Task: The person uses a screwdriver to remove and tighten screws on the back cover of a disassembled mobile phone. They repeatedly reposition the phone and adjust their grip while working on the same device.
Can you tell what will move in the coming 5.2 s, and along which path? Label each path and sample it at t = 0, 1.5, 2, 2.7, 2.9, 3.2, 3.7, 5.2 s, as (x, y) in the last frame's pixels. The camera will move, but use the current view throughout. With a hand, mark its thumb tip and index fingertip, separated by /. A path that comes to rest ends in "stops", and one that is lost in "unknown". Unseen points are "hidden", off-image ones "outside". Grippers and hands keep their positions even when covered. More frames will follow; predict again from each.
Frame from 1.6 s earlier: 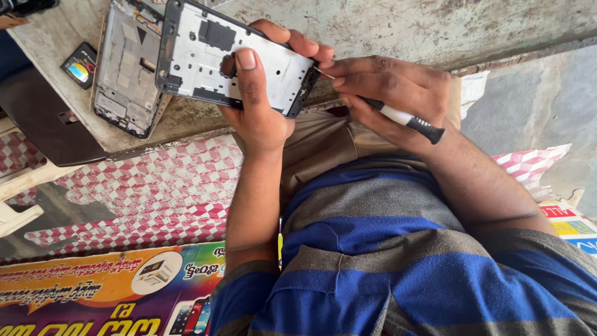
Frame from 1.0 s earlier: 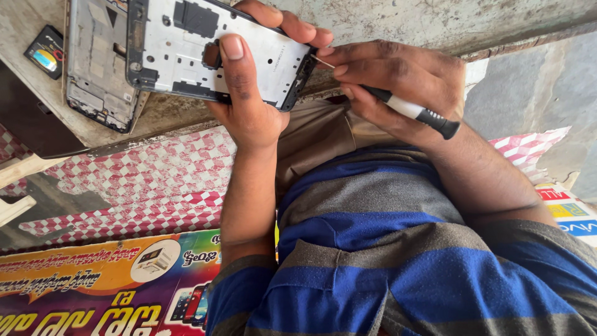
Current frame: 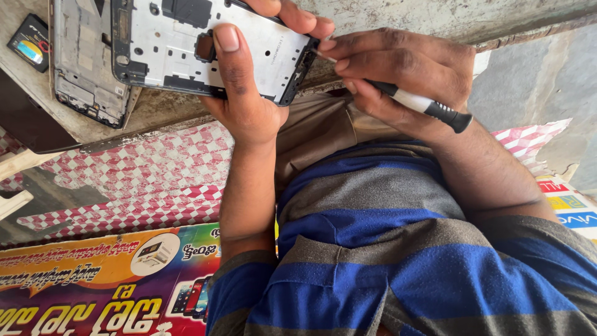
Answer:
left hand: (228, 39)/(271, 19) (236, 38)/(297, 32) (227, 31)/(286, 30) (228, 34)/(288, 33) (231, 32)/(283, 25) (229, 36)/(288, 34) (227, 32)/(292, 30) (238, 35)/(284, 32)

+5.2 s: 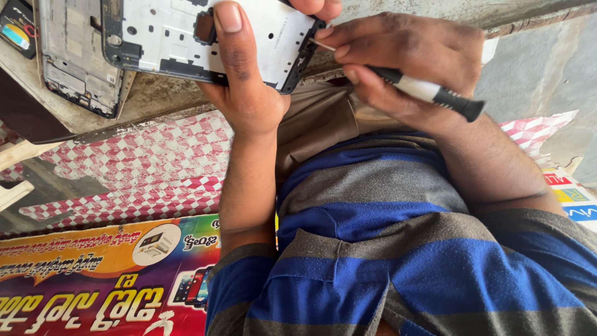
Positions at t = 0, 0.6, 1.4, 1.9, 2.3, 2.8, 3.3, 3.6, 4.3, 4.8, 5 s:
black phone frame with silver plate: (209, 30) (203, 31) (208, 29) (211, 26) (211, 27) (210, 30) (207, 28) (212, 29) (205, 49) (194, 61) (203, 38)
black and white precision screwdriver: (408, 82) (398, 86) (411, 80) (413, 86) (404, 91) (411, 87) (406, 85) (404, 89) (385, 97) (374, 112) (411, 112)
left hand: (232, 22)/(282, 18) (224, 22)/(281, 14) (226, 17)/(280, 7) (277, 29)/outside (245, 27)/outside (246, 27)/outside (253, 30)/outside (249, 29)/outside (213, 37)/(273, 23) (202, 56)/(246, 25) (210, 43)/(245, 4)
right hand: (349, 58)/(353, 55) (347, 64)/(350, 59) (347, 57)/(353, 54) (348, 63)/(351, 59) (348, 69)/(351, 64) (350, 62)/(354, 59) (348, 61)/(351, 56) (345, 65)/(351, 56) (328, 86)/(336, 82) (315, 96)/(319, 89) (349, 106)/(346, 86)

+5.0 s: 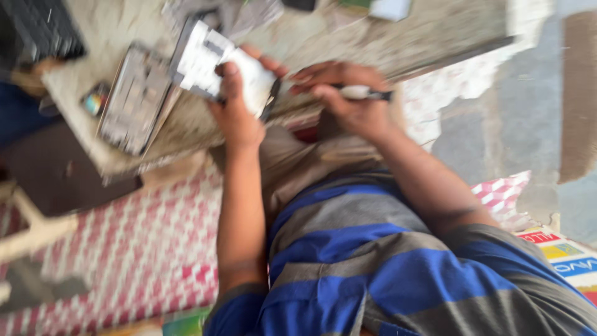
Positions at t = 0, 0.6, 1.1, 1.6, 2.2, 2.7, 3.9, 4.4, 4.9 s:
black phone frame with silver plate: (226, 70) (259, 53) (248, 21) (267, 11) (288, 24) (321, 55) hidden hidden hidden
black and white precision screwdriver: (347, 91) (418, 133) (493, 133) (464, 187) (418, 159) hidden hidden hidden hidden
left hand: (231, 68)/(248, 55) (274, 40)/(279, 35) (255, 9)/(272, 15) outside/(291, 5) (300, 11)/(309, 12) (341, 43)/(338, 39) unknown
right hand: (311, 91)/(308, 83) (402, 135)/(388, 114) (514, 104)/(501, 94) (484, 163)/(457, 172) (413, 144)/(405, 153) (400, 141)/(394, 148) (392, 170)/(389, 172) (406, 169)/(403, 169) (407, 165)/(403, 164)

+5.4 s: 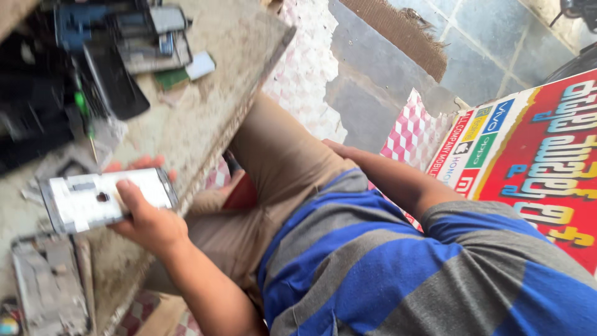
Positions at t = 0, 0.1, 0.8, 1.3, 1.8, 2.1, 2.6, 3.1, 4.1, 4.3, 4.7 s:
black phone frame with silver plate: (109, 198) (115, 201) (82, 166) (16, 150) (9, 145) outside outside outside outside outside outside
black and white precision screwdriver: hidden (324, 138) (291, 56) (173, 85) (148, 105) (127, 82) (146, 97) (151, 99) (132, 91) (138, 101) (147, 112)
left hand: (120, 184)/(109, 169) (127, 190)/(118, 174) (119, 181)/(115, 155) outside/(72, 117) outside/(66, 113) outside/(38, 129) outside/(10, 142) outside/(45, 146) outside/(32, 124) outside/(19, 118) outside/(33, 132)
right hand: (312, 152)/(306, 151) (314, 140)/(308, 138) (264, 52)/(249, 64) (154, 98)/(156, 102) (151, 116)/(141, 98) (109, 120)/(97, 102) (140, 134)/(124, 113) (141, 131)/(132, 115) (106, 120)/(110, 105) (109, 126)/(114, 113) (111, 135)/(118, 125)

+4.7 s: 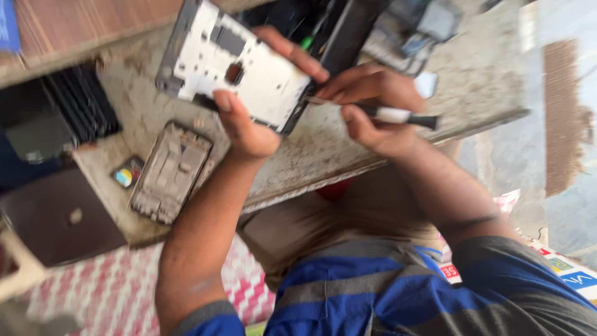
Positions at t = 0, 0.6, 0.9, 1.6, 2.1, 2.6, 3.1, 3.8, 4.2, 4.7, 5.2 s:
black phone frame with silver plate: (235, 67) (257, 63) (264, 46) (270, 35) (258, 33) (261, 36) (259, 39) (259, 44) (261, 48) stops
black and white precision screwdriver: (381, 112) (393, 104) (400, 94) (405, 88) (397, 87) (399, 84) (398, 86) (401, 86) stops
left hand: (217, 105)/(283, 58) (251, 59)/(303, 33) (238, 58)/(310, 42) (240, 27)/(319, 30) (235, 41)/(315, 31) (244, 47)/(320, 35) (246, 53)/(321, 46) (241, 61)/(331, 57) (240, 65)/(334, 60) (241, 66)/(334, 62) (242, 73)/(329, 69)
right hand: (340, 109)/(344, 100) (371, 93)/(365, 101) (383, 81)/(353, 97) (390, 79)/(363, 91) (377, 72)/(357, 84) (377, 71)/(354, 84) (376, 69)/(357, 84) (378, 73)/(357, 84) (382, 72)/(359, 86) (381, 73)/(359, 87) (374, 75)/(360, 92)

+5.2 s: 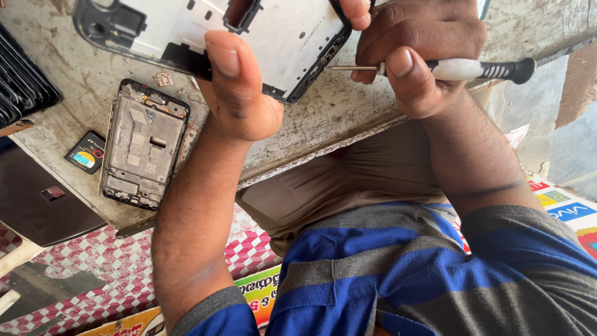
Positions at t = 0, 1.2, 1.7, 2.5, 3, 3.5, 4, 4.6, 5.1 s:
black phone frame with silver plate: (231, 15) (222, 19) (216, 18) (213, 15) (213, 16) (210, 17) (211, 17) (212, 16) (217, 14)
black and white precision screwdriver: (437, 68) (424, 85) (423, 79) (427, 76) (421, 79) (418, 77) (419, 77) stops
left hand: (199, 63)/(330, 39) (195, 55)/(335, 33) (229, 58)/(296, 25) (238, 53)/(235, 9) (241, 44)/outside (243, 47)/(247, 2) (242, 52)/(249, 3) (231, 62)/(255, 10) (233, 30)/(310, 8)
right hand: (399, 52)/(372, 68) (394, 66)/(366, 65) (389, 52)/(366, 57) (397, 46)/(370, 54) (393, 54)/(365, 58) (383, 48)/(360, 56) (386, 47)/(365, 56) (385, 46)/(362, 57) (390, 49)/(367, 54)

